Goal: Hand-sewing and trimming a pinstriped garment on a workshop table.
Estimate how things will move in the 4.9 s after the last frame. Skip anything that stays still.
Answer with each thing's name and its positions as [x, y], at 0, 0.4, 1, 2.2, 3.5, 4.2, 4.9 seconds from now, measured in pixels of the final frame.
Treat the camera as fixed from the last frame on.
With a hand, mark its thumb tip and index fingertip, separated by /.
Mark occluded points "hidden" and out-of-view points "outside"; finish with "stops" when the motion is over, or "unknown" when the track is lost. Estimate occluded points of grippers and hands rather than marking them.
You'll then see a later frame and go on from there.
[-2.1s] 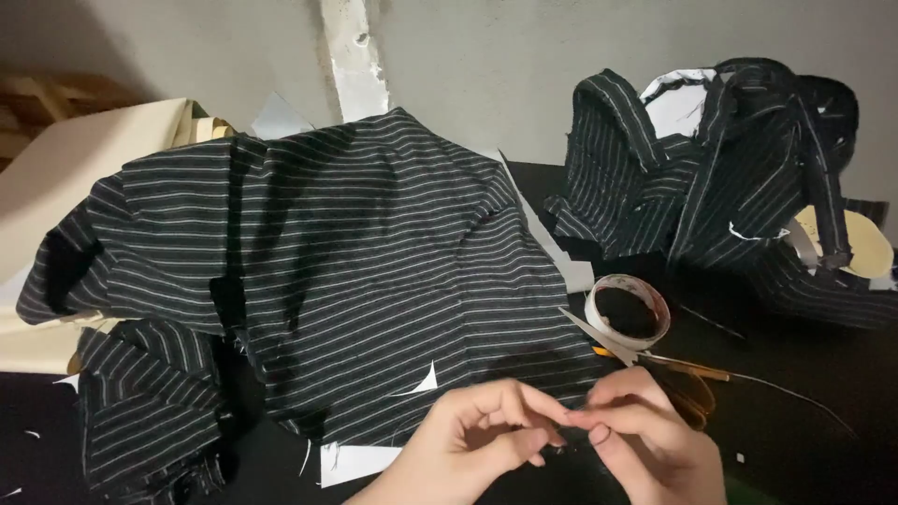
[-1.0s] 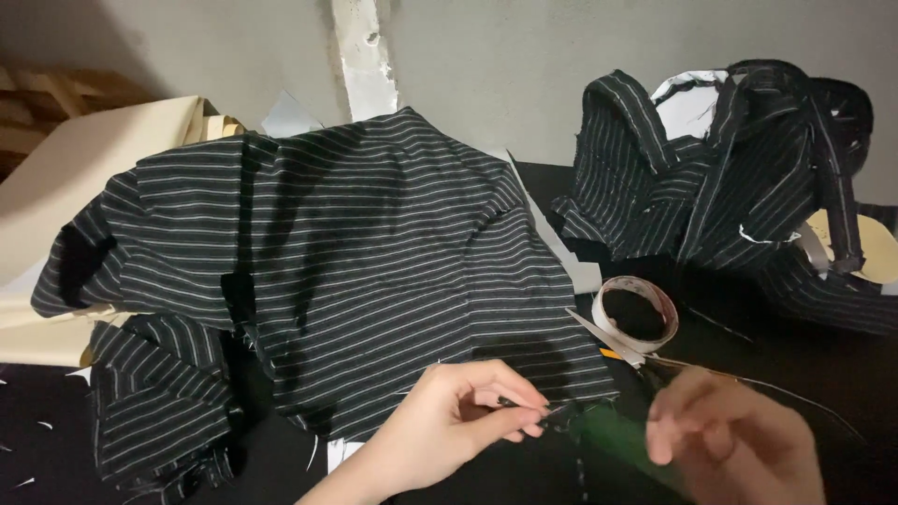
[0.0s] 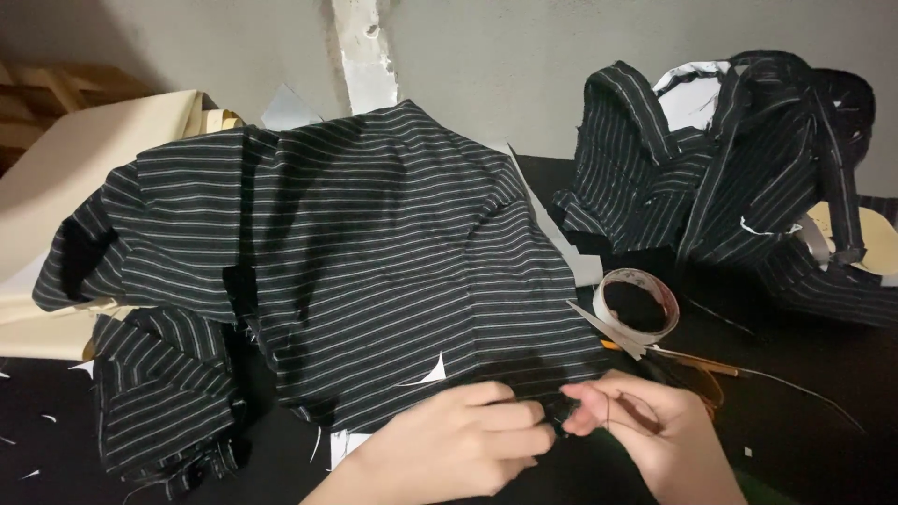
narrow pinstriped fabric strip: [557, 415] hidden hidden [558, 435] [559, 419] [540, 415] [539, 444]
needle with black thread: [603, 403] [613, 388] [523, 475] [547, 438] [563, 416] [530, 376] [494, 357]
left hand: [541, 450]/[506, 462] outside [525, 495]/outside [538, 449]/[560, 424] [534, 411]/[565, 404] [513, 368]/[539, 376] [499, 345]/[519, 361]
right hand: [584, 397]/[562, 394] [599, 374]/[572, 379] [519, 486]/outside [543, 458]/[545, 468] [571, 424]/[581, 448] [552, 434]/[560, 449] [535, 469]/[565, 472]

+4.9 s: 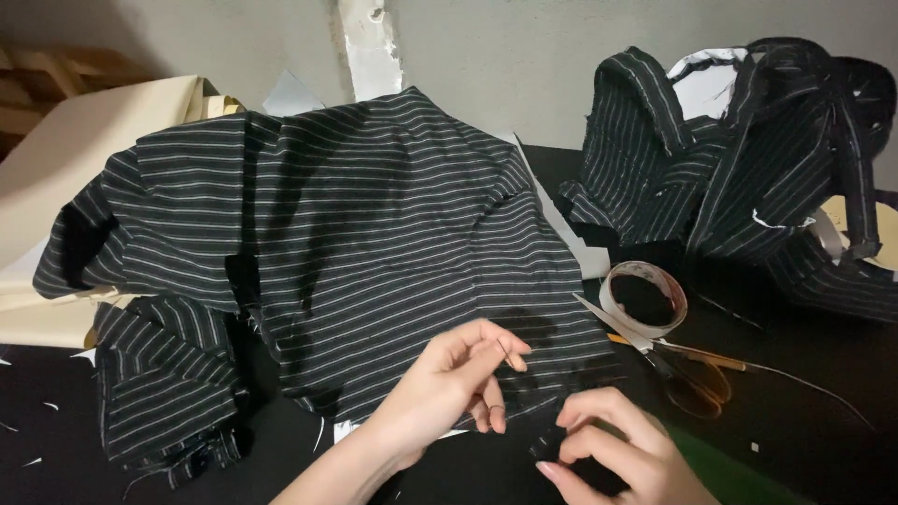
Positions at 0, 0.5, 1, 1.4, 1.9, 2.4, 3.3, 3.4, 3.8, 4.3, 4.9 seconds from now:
narrow pinstriped fabric strip: [547, 439] [551, 412] [531, 414] [527, 417] [522, 404] [520, 394] [530, 381] stops
needle with black thread: [502, 351] [489, 333] [464, 319] [452, 305] [440, 297] [435, 298] [340, 245] [313, 234] [292, 222] [301, 221] [316, 224]
left hand: [507, 339]/[528, 356] [492, 322]/[496, 363] [472, 314]/[463, 360] [454, 298]/[448, 335] [443, 292]/[430, 333] [438, 295]/[425, 330] [340, 241]/[348, 282] [313, 230]/[320, 269] [292, 213]/[301, 259] [302, 210]/[309, 259] [318, 216]/[325, 263]
right hand: [543, 464]/[573, 468] [540, 462]/[564, 466] [522, 480]/[551, 484] [523, 480]/[549, 486] [518, 475]/[512, 461] [505, 455]/[491, 413] [485, 452]/[484, 418] [483, 452]/[484, 418] [488, 452]/[483, 417] [491, 442]/[482, 414] [495, 444]/[485, 420]

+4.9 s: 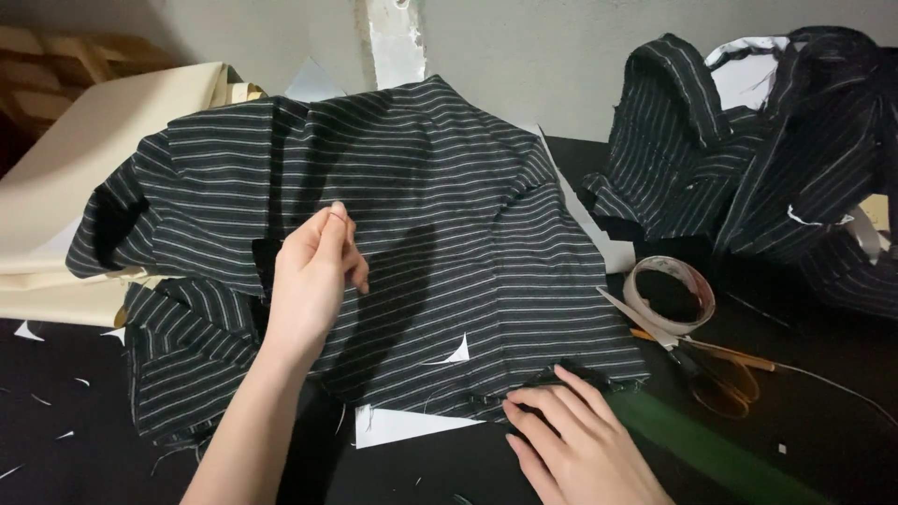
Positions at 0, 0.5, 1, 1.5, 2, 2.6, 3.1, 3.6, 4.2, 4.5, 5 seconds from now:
narrow pinstriped fabric strip: [544, 379] [521, 396] [576, 388] [553, 381] [594, 469] [578, 445] [564, 426] [556, 415] [569, 427] [568, 429] [583, 416]
needle with black thread: [338, 213] [457, 256] [578, 281] [622, 313] [651, 408] [630, 467] [555, 426] [549, 434] [532, 428] [526, 427] [549, 435]
left hand: [340, 206]/[346, 253] [456, 259]/[470, 315] [550, 445]/[521, 440] [490, 411]/[493, 395] [581, 474]/[560, 429] [563, 457]/[551, 397] [549, 429]/[559, 387] [556, 439]/[557, 401] [548, 422]/[563, 415] [546, 416]/[560, 412] [561, 433]/[565, 429]
right hand: [512, 438]/[502, 414] [519, 409]/[516, 362] [577, 285]/[542, 302] [632, 322]/[596, 337] [644, 398]/[616, 421] [615, 451]/[597, 473] [580, 424]/[572, 452] [559, 435]/[558, 454] [563, 463]/[551, 411] [558, 476]/[557, 409] [581, 433]/[581, 408]

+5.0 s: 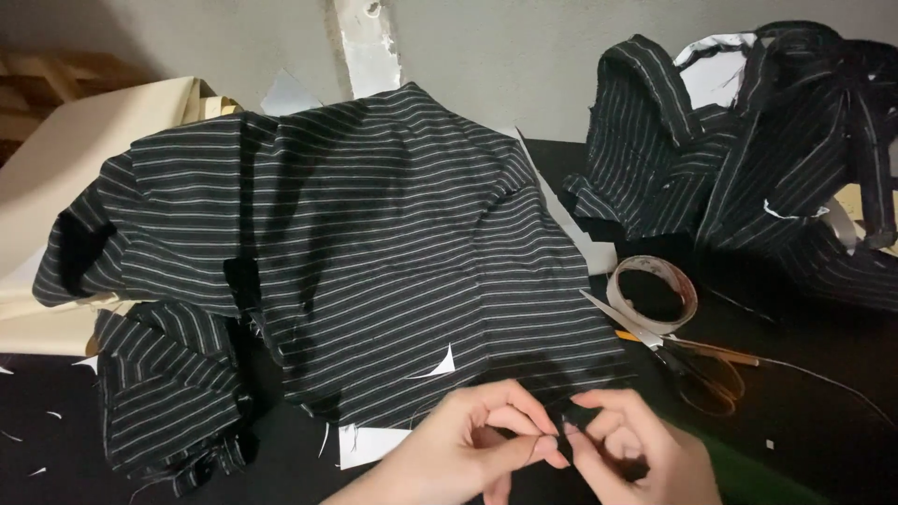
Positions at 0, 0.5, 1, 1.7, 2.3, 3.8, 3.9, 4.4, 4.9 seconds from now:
narrow pinstriped fabric strip: [571, 424] [570, 427] [584, 437] [574, 473] outside [534, 411] [532, 422] [525, 412] [514, 403]
needle with black thread: [536, 446] [548, 456] [547, 463] [537, 444] [523, 415] [522, 411] hidden hidden hidden
left hand: [548, 444]/[552, 439] [563, 459]/[563, 441] [558, 467]/[550, 457] [541, 449]/[535, 445] [521, 416]/[521, 416] [520, 428]/[520, 389] [517, 421]/[511, 377] [509, 420]/[517, 407] [433, 399]/[455, 400]
right hand: [570, 440]/[569, 414] [574, 454]/[560, 412] [593, 429]/[581, 444] [584, 494]/[574, 476] outside/[562, 502] [548, 416]/[540, 411] [568, 406]/[549, 409] [533, 453]/[524, 394] [548, 423]/[537, 410]

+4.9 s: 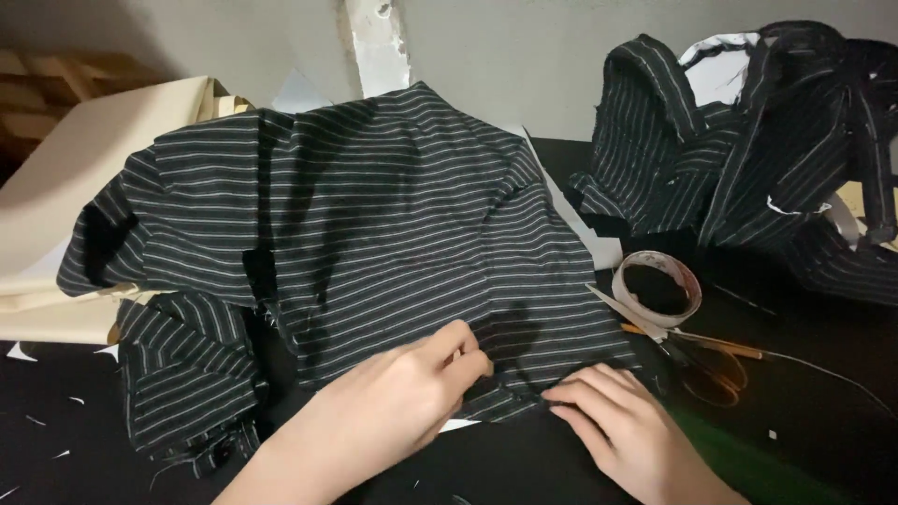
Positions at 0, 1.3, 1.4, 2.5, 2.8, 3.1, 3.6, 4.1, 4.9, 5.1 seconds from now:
narrow pinstriped fabric strip: [522, 391] [530, 329] [525, 336] [484, 391] [479, 380] [498, 365] [505, 354] [507, 362] [568, 356] [573, 346]
needle with black thread: hidden [425, 274] [429, 279] [428, 312] [416, 308] [430, 314] [418, 310] [410, 307] [500, 349] [500, 351]
left hand: [444, 385]/[465, 386] [435, 264]/[462, 323] [435, 267]/[506, 330] [448, 278]/[516, 398] [439, 273]/[507, 399] [445, 283]/[512, 397] [433, 281]/[513, 389] [421, 274]/[521, 401] [498, 340]/[525, 365] [504, 345]/[524, 379]
right hand: [555, 412]/[544, 399] [571, 364]/[574, 358] [563, 354]/[564, 354] [543, 385]/[555, 417] [536, 388]/[543, 416] [551, 354]/[560, 416] [553, 337]/[557, 414] [579, 366]/[582, 395] [625, 356]/[617, 360] [651, 358]/[633, 355]

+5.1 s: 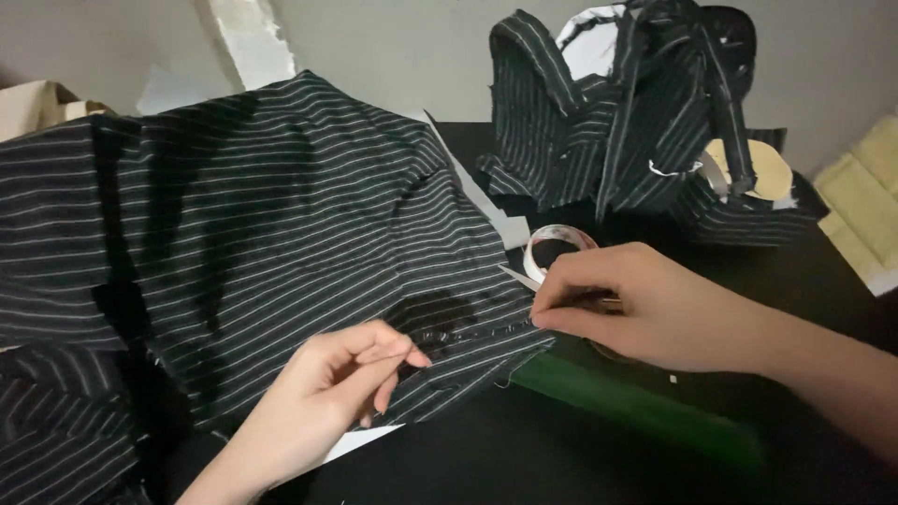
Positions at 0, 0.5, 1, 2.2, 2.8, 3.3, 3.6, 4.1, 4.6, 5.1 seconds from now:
scissors with amber handles: [528, 281] [528, 281] [528, 281] [528, 281] [623, 314] [529, 405] [495, 402] [504, 399] [494, 396] [493, 388]
narrow pinstriped fabric strip: [474, 334] [479, 359] [475, 362] [492, 376] [477, 371] [446, 354] [445, 358] [438, 359] [438, 356] [443, 351]
needle with black thread: [404, 351] [445, 400] [404, 340] [420, 357] [419, 344] [380, 320] [385, 323] [388, 329] hidden hidden
left hand: [406, 345]/[433, 375] [451, 397]/[455, 418] [407, 334]/[424, 379] [423, 350]/[446, 387] [421, 335]/[457, 367] [371, 304]/[392, 336] [380, 308]/[381, 343] [386, 318]/[375, 356] [404, 336]/[395, 372] [425, 357]/[417, 383]
right hand: [546, 334]/[531, 333] [519, 345]/[509, 340] [533, 374]/[523, 388] [632, 357]/[627, 328] [665, 372]/[643, 354] [710, 333]/[697, 332] [602, 404]/[598, 405] [601, 416]/[579, 377] [597, 413]/[577, 380] [600, 418]/[587, 368]

